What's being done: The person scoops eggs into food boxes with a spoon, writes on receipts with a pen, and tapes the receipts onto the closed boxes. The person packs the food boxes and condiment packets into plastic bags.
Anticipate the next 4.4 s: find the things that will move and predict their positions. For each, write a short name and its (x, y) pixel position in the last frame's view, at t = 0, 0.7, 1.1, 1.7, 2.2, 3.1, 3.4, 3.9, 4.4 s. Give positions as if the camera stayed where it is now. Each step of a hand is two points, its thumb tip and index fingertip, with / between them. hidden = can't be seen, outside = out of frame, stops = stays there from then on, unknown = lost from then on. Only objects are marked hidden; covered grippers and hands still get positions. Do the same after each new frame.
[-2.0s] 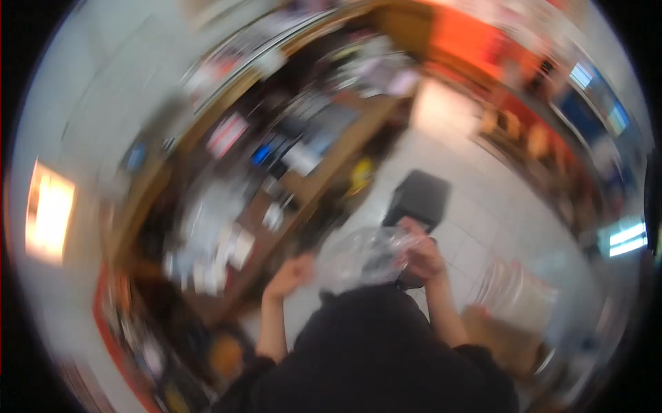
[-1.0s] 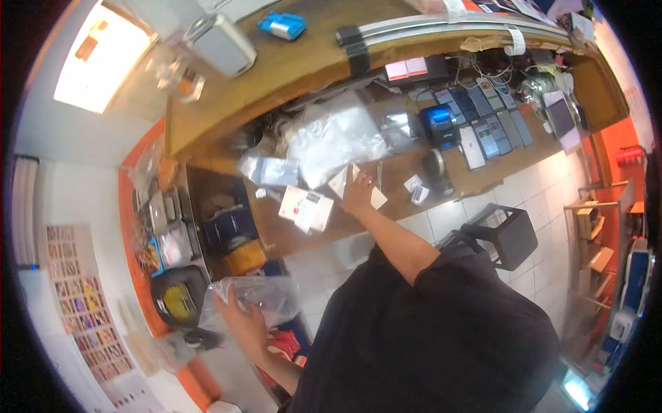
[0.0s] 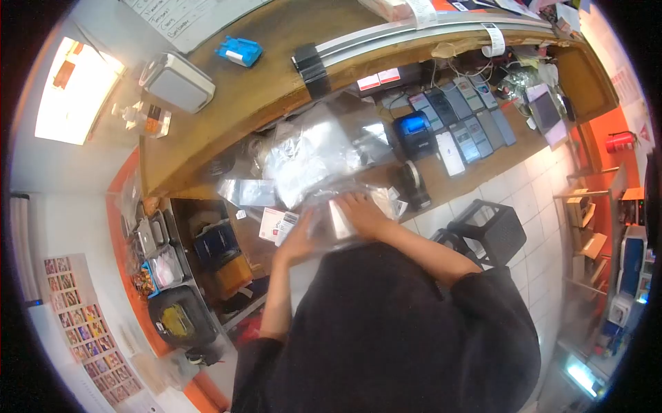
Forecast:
clear plastic bag: (346, 215) (320, 220) (310, 215) (296, 227) (289, 218) (309, 211) (313, 208) (332, 207) (338, 204)
white and red food box: (346, 217) (331, 219) (336, 215) (336, 215) (336, 215) (314, 210) (319, 206) (350, 205) (345, 207)
left hand: (317, 243)/(311, 204) (279, 239)/(268, 206) (276, 240)/(269, 208) (278, 245)/(274, 217) (272, 240)/(272, 209) (269, 232)/(277, 217) (276, 241)/(262, 193) (343, 224)/(341, 210) (348, 218)/(341, 202)
right hand: (346, 226)/(334, 193) (324, 219)/(314, 205) (288, 194)/(284, 192) (287, 141)/(298, 133) (307, 131)/(309, 128) (348, 240)/(354, 239) (368, 210)/(361, 180) (336, 210)/(333, 201) (384, 146)/(392, 136)

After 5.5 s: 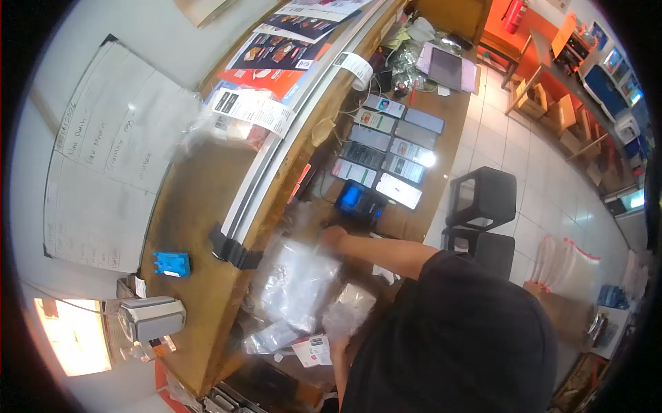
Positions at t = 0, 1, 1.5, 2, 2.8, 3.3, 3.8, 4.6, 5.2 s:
clear plastic bag: (346, 312) (345, 318) (340, 314) (342, 316) (347, 302) (349, 299) (348, 297) (344, 302) (358, 305)
left hand: (349, 315)/(340, 308) (346, 320)/(332, 314) (348, 325)/(332, 322) (345, 332)/(342, 326) (355, 325)/(349, 320) (351, 326)/(349, 323) (349, 324)/(348, 322) (351, 325)/(350, 321) (352, 331)/(340, 317)
right hand: (327, 247)/(328, 246) (349, 306)/(343, 303) (355, 319)/(353, 315) (353, 322)/(353, 317) (364, 318)/(362, 318) (359, 321)/(356, 321) (356, 322)/(355, 320) (355, 322)/(353, 319) (378, 304)/(374, 300)

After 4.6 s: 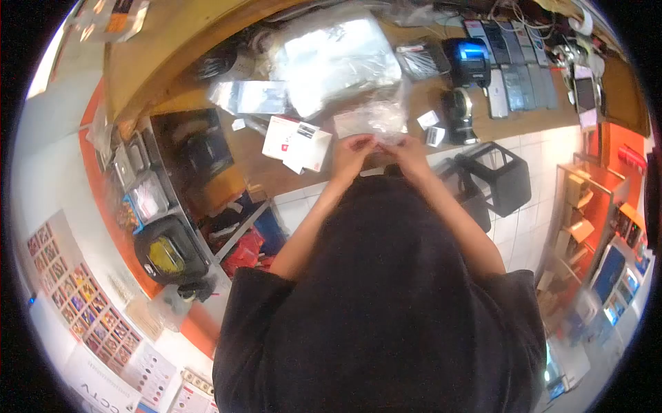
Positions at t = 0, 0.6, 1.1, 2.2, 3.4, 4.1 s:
clear plastic bag: (376, 117) (385, 133) (379, 138) (379, 128) stops
small white paper scrap: (435, 136) (435, 136) (431, 143) hidden (374, 163) (284, 194)
left hand: (375, 143)/(373, 139) (367, 151)/(369, 125) (366, 150)/(378, 132) (340, 196)/(344, 202) (351, 168)/(347, 146) (282, 199)/(274, 184)
right hand: (382, 144)/(380, 140) (416, 149)/(415, 142) (433, 148)/(435, 135) (382, 19)/(374, 16) (389, 170)/(373, 153) (301, 204)/(294, 194)

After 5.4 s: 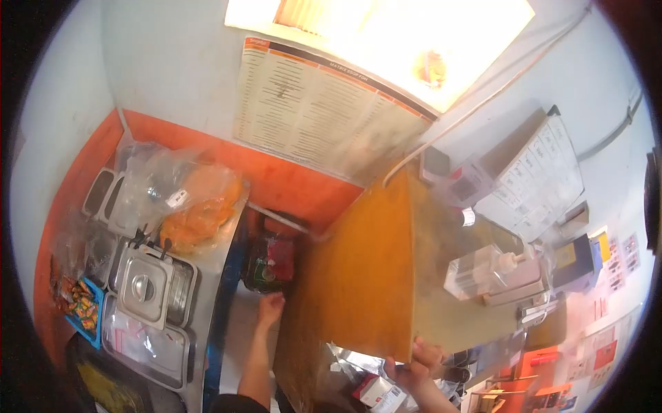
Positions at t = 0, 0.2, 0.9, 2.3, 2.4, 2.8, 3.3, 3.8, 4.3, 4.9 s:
clear plastic bag: (428, 392) (428, 392) (428, 392) (428, 392) (428, 392) (428, 392) (428, 392) (428, 392) (428, 386) (501, 409)
white and red food box: (427, 392) (427, 392) (427, 392) (427, 392) (427, 392) (427, 392) (427, 392) (427, 392) (426, 387) outside
long printed receipt: hidden hidden hidden outside outside (472, 405) (464, 403) (456, 409) (426, 406) outside
left hand: (283, 301)/(282, 296) (293, 331)/(291, 328) (320, 366)/(310, 362) outside outside/(476, 412) (471, 407)/(468, 404) (462, 403)/(462, 397) (458, 403)/(454, 403) (423, 402)/(422, 401) (335, 388)/(317, 385)
right hand: (386, 358)/(406, 362) (388, 358)/(407, 361) (455, 262)/(448, 265) outside outside (477, 404)/(474, 402) (470, 405)/(467, 406) (461, 412)/outside (435, 399)/(433, 396) (550, 371)/(536, 373)

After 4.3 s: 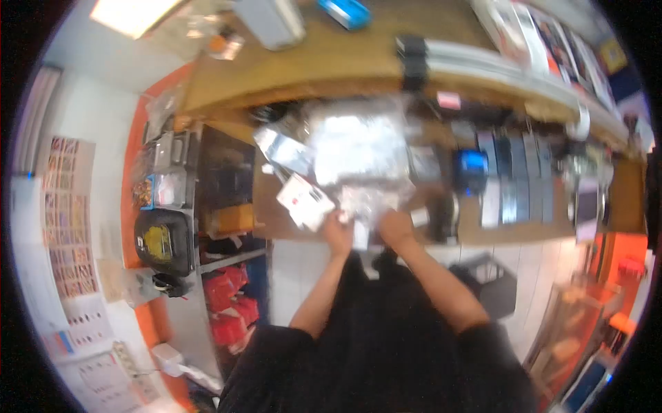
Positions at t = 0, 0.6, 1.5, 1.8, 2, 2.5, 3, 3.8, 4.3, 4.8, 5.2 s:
clear plastic bag: (372, 201) (166, 141) outside hidden hidden hidden hidden hidden hidden hidden hidden
white and red food box: (368, 202) (165, 152) outside hidden hidden hidden hidden hidden hidden hidden hidden
long printed receipt: (361, 229) (162, 171) outside hidden hidden hidden hidden hidden hidden hidden hidden
clear plastic bag: hidden hidden hidden hidden hidden (362, 137) (378, 131) (422, 226) (484, 224) (498, 260) (491, 273)
left hand: (351, 219)/(344, 214) (251, 182)/(245, 182) (248, 171)/(240, 170) unknown
right hand: (381, 224)/(383, 222) (146, 83)/(160, 89) outside unknown

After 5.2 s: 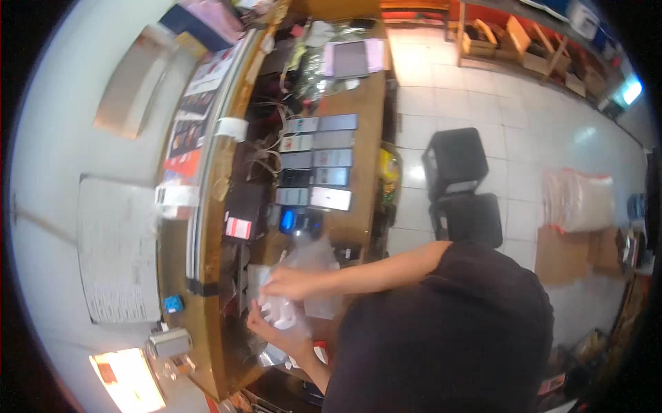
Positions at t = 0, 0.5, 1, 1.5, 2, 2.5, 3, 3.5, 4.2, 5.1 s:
clear plastic bag: (302, 284) (318, 272) (359, 271) (371, 350) (384, 393) outside outside outside (310, 351) (316, 333)
left hand: (289, 308)/(262, 301) (296, 303)/(269, 294) (326, 310)/(319, 297) (380, 354)/(360, 350) (353, 395)/(345, 395) outside outside outside/(319, 408) (321, 352)/(316, 341) (310, 342)/(276, 342)
right hand: (264, 293)/(269, 304) (276, 286)/(272, 300) (336, 291)/(318, 295) (368, 367)/(370, 349) (400, 395)/(399, 390) outside outside (345, 406)/(337, 402) (316, 359)/(312, 356) (317, 309)/(320, 304)

